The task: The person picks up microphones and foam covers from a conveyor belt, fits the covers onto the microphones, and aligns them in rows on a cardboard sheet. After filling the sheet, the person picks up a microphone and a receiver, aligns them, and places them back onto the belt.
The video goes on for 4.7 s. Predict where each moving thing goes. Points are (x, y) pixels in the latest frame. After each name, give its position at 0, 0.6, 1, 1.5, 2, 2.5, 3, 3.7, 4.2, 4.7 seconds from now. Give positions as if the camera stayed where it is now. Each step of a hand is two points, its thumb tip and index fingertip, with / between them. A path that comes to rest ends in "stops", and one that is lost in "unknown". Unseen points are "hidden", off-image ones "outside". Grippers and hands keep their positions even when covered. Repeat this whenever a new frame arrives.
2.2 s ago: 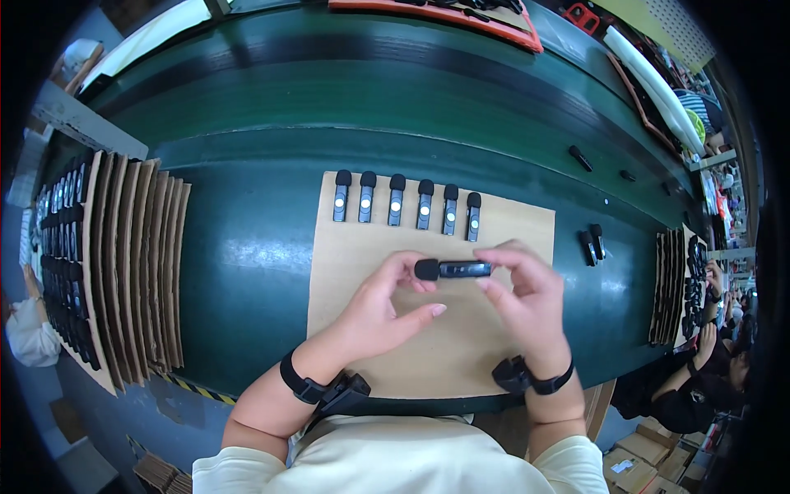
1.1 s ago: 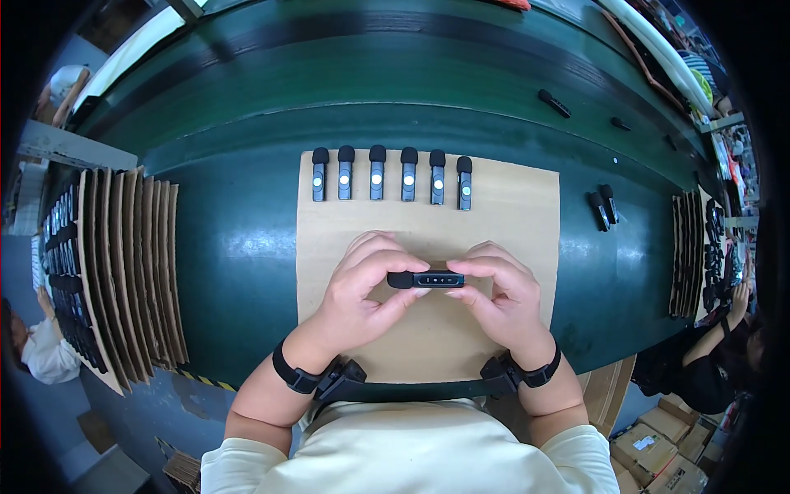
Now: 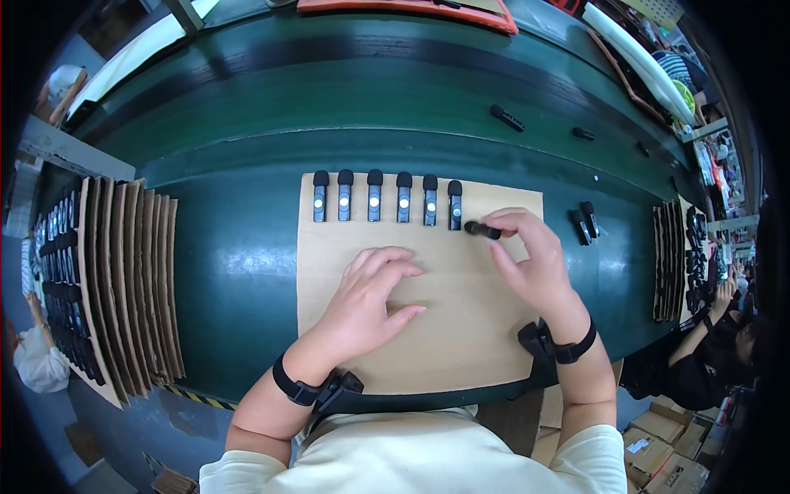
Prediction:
black clip-on microphone: (483, 230) (477, 208) stops
black clip-on microphone: (506, 117) (506, 117) (506, 117) (465, 105) (422, 285) (424, 299) (426, 300) (454, 285) (503, 234) (501, 206)
left hand: (416, 310)/(417, 275) (410, 330)/(424, 280) (407, 332)/(422, 276) (411, 330)/(428, 278) (414, 302)/(413, 262) (420, 309)/(419, 283) (419, 310)/(420, 288) (423, 311)/(424, 272) stops
right hand: (490, 248)/(491, 227) (486, 239)/(485, 223) (495, 203)/(497, 184) (483, 120)/(485, 108) (459, 297)/(459, 271) unknown

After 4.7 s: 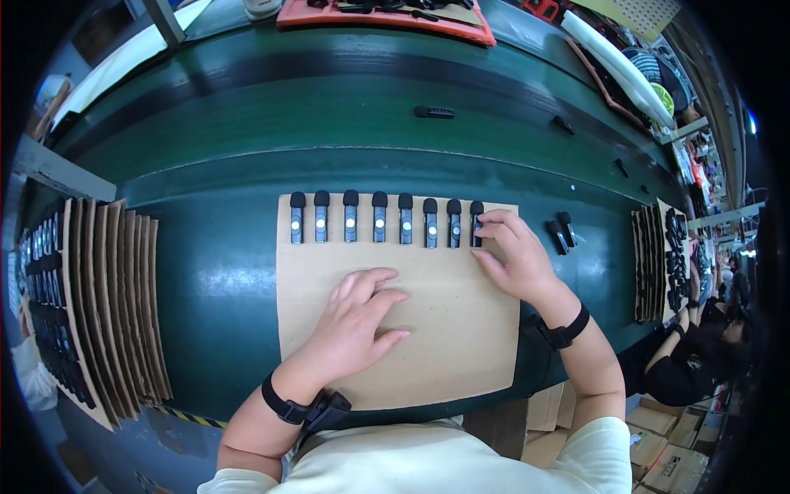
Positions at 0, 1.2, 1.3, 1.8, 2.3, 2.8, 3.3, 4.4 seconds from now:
black clip-on microphone: (433, 112) (414, 255) (413, 285) (403, 302) (399, 316) stops
left hand: (400, 333)/(402, 299) (391, 309)/(387, 278) (383, 302)/(382, 275) (393, 316)/(394, 289) (393, 326)/(395, 303) stops
right hand: (484, 250)/(484, 233) (437, 263)/(429, 236) (437, 295)/(431, 270) (426, 312)/(422, 289) (418, 329)/(416, 301) (416, 328)/(417, 300) (413, 328)/(417, 303) (415, 327)/(415, 306)

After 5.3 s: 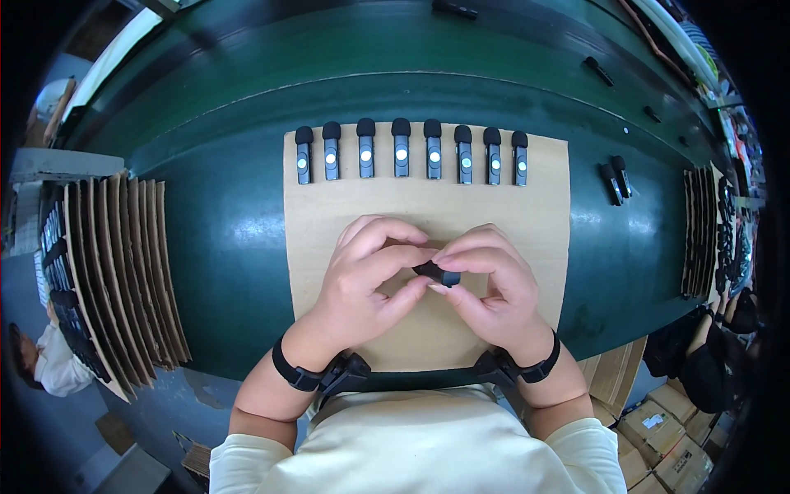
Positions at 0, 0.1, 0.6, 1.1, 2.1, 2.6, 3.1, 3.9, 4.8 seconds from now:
black clip-on microphone: (437, 273) (436, 269) (547, 185) (539, 175) (539, 160) stops
black clip-on microphone: (454, 9) (454, 9) (454, 9) (454, 9) (454, 9) (454, 9) outside (366, 231) (373, 275)
black clip-on microphone: (599, 70) (599, 70) (599, 70) (599, 70) (599, 70) (525, 24) (557, 166) (476, 253) (463, 273)
left hand: (421, 283)/(426, 258) (425, 283)/(426, 253) (424, 292)/(428, 253) (415, 299)/(428, 256) (343, 250)/(340, 203) (287, 39)/(288, 25) (292, 31)/(289, 25) (288, 215)/(284, 192) (373, 282)/(377, 253)
right hand: (440, 283)/(442, 263) (441, 278)/(441, 258) (549, 208)/(558, 194) (541, 208)/(546, 192) (568, 91)/(571, 73) (531, 55)/(533, 43) (484, 209)/(485, 169) (428, 261)/(427, 228) (449, 281)/(455, 253)

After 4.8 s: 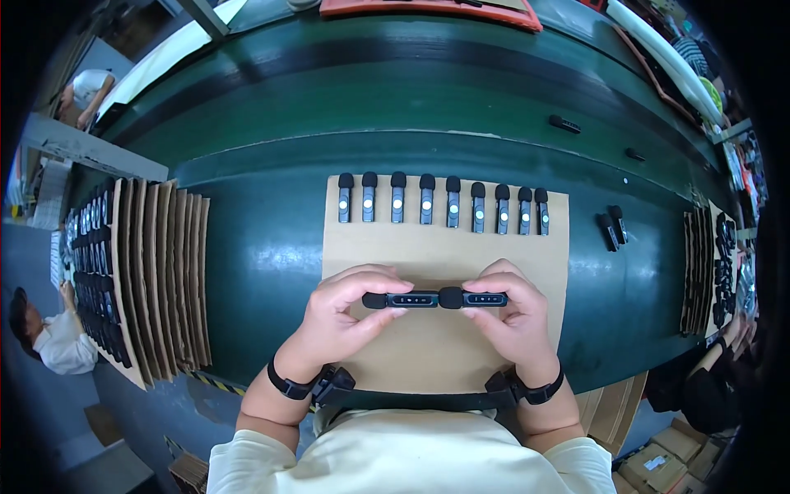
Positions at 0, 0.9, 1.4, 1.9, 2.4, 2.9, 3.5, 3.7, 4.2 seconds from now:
black clip-on microphone: (401, 300) (400, 303) (417, 309) (427, 312) (352, 267) (339, 261) (342, 249) stops
black clip-on microphone: (473, 298) (472, 303) (459, 304) (451, 311) (440, 302) (437, 302) (434, 303) (440, 298) (537, 268)
left hand: (398, 309)/(405, 284) (405, 317)/(409, 288) (413, 317)/(416, 301) (424, 325)/(430, 306) (349, 284)/(348, 273) (337, 295)/(336, 287) (346, 291)/(342, 276) (388, 356)/(394, 329) (397, 382)/(413, 340)
right hand: (461, 313)/(468, 289) (462, 317)/(466, 295) (460, 319)/(459, 300) (447, 321)/(446, 304) (444, 304)/(447, 283) (443, 306)/(447, 286) (442, 306)/(447, 288) (444, 299)/(449, 277) (535, 271)/(544, 250)

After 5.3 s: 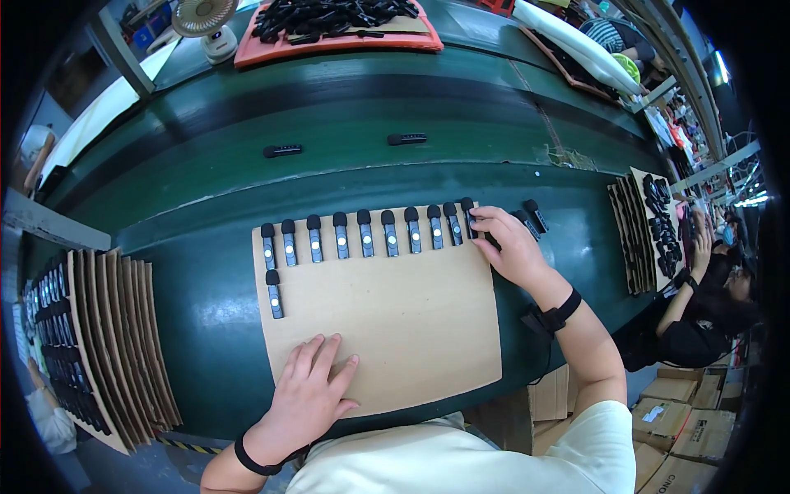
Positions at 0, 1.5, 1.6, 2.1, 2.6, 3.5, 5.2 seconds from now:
black clip-on microphone: (283, 151) (234, 166) (243, 183) (309, 321) (314, 346) (312, 348) (308, 323)
black clip-on microphone: (407, 138) (312, 208) (331, 254) (366, 322) (361, 333) (355, 333) (341, 336)
left hand: (353, 407)/(354, 364) (235, 178)/(231, 165) (245, 193)/(240, 178) (313, 336)/(301, 311) (318, 355)/(308, 336) (323, 357)/(316, 335) (313, 337)/(312, 321)
right hand: (479, 244)/(478, 227) (343, 220)/(342, 198) (359, 261)/(359, 236) (377, 325)/(382, 299) (375, 345)/(376, 322) (378, 343)/(373, 322) (364, 340)/(361, 321)

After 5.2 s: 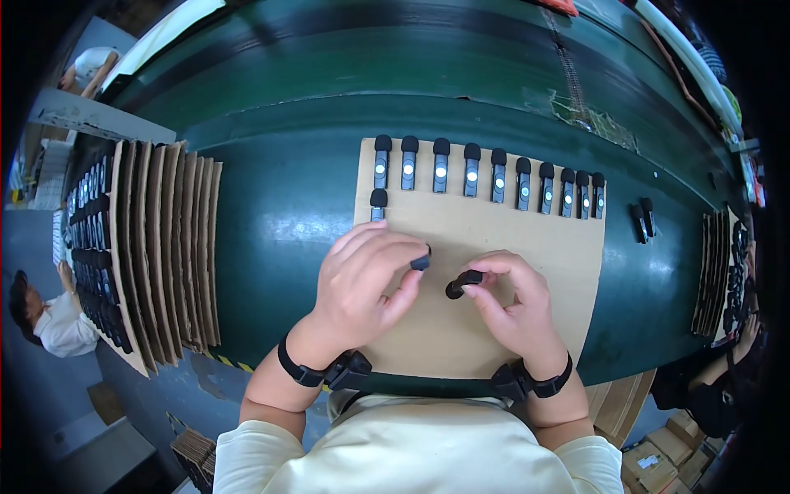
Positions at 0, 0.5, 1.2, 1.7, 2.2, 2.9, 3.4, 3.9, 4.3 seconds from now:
black clip-on microphone: (421, 258) (406, 232) (408, 217) stops
black clip-on microphone: (464, 284) (461, 277) (461, 272) (435, 241) (437, 218) (448, 221) stops
black clip-on microphone: (638, 224) (638, 224) (638, 224) (638, 224) (638, 224) (638, 222) (604, 219) (465, 284) (483, 278)
black clip-on microphone: (648, 217) (648, 217) (648, 217) (648, 217) (648, 217) (648, 217) (609, 245) (529, 268) (560, 277)
left hand: (415, 275)/(426, 257) (401, 266)/(409, 262) (408, 285)/(415, 275) (415, 297)/(414, 286) (415, 299)/(413, 289) (416, 292)/(410, 284) (426, 305)/(427, 286) (421, 287)/(423, 257) (450, 290)/(449, 261)
right hand: (468, 291)/(473, 270) (467, 284)/(475, 266) (470, 276)/(478, 259) (453, 270)/(452, 257) (451, 255)/(447, 241) (629, 229)/(640, 218) (588, 262)/(596, 244) (506, 290)/(507, 261) (528, 280)/(525, 262)

